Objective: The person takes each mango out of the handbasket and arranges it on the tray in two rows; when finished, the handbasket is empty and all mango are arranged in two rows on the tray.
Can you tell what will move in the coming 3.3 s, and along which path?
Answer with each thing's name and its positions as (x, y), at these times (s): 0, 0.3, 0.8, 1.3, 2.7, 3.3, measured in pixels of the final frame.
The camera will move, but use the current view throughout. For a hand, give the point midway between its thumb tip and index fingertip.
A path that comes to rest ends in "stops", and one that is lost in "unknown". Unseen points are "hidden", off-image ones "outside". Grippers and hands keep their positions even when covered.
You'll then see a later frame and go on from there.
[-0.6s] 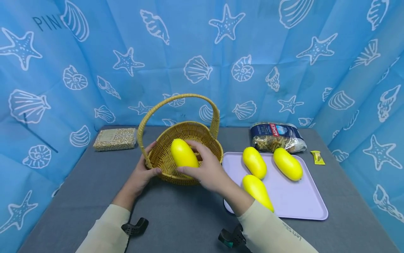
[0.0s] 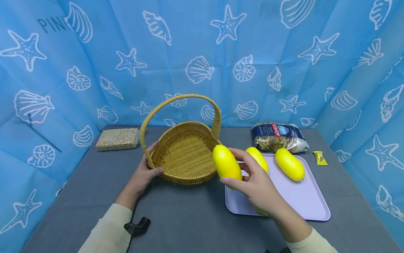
yellow mango: (227, 165) (249, 173) (294, 181) (297, 195) stops
right hand: (228, 163) (252, 168) (296, 176) (297, 194) (298, 194) (300, 189)

